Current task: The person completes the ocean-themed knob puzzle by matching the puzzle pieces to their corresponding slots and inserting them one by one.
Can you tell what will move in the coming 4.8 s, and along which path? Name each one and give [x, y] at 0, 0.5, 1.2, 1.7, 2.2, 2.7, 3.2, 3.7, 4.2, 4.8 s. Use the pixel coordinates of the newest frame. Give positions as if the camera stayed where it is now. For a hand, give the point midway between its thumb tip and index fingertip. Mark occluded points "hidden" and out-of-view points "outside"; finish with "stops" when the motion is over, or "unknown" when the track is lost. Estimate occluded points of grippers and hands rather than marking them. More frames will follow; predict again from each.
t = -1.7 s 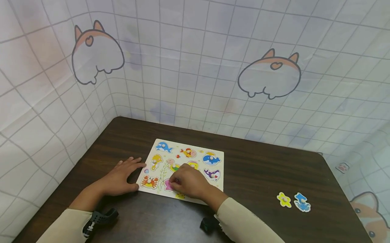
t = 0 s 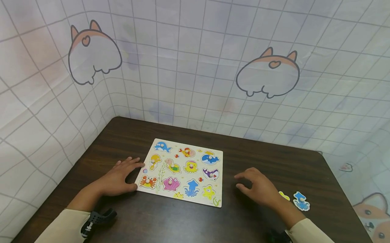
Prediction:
blue squid puzzle piece: [301, 201] [301, 201] [301, 201] [301, 201] [300, 202] [302, 202] [293, 193] [279, 187] [264, 184] [247, 182]
right hand: [233, 180] [255, 183] [275, 187] [288, 192] [292, 194] [296, 196] [290, 191] [276, 185] [262, 182] [247, 179]

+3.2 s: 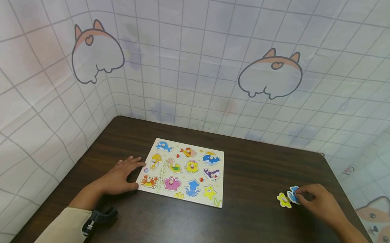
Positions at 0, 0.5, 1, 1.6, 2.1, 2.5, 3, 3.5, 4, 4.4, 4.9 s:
blue squid puzzle piece: [294, 195] [280, 188] [266, 185] [249, 182] [236, 182] [226, 183] [217, 184] [207, 187] [200, 188] [193, 188] [191, 188]
right hand: [291, 193] [277, 186] [263, 183] [248, 180] [236, 180] [226, 180] [216, 181] [207, 183] [201, 184] [194, 185] [191, 185]

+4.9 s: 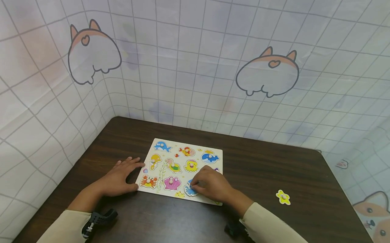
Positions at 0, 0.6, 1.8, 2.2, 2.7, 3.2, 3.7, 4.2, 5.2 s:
yellow starfish puzzle piece: [283, 197] [283, 197] [283, 197] [283, 197] [283, 197] [283, 197] [283, 197] [282, 196] [276, 192]
right hand: [191, 184] [191, 185] [218, 182] [229, 181] [240, 182] [255, 184] [266, 187] [274, 191] [272, 192]

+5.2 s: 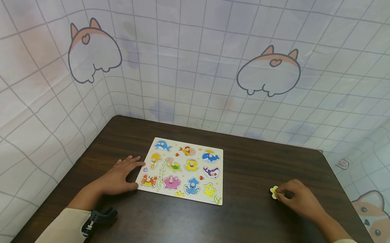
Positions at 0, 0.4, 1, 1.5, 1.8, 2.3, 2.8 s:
yellow starfish puzzle piece: [276, 192] [265, 190] [247, 187] [232, 188] [224, 188] [214, 189] [209, 190]
right hand: [273, 192] [262, 189] [244, 187] [231, 186] [224, 187] [214, 187] [208, 188]

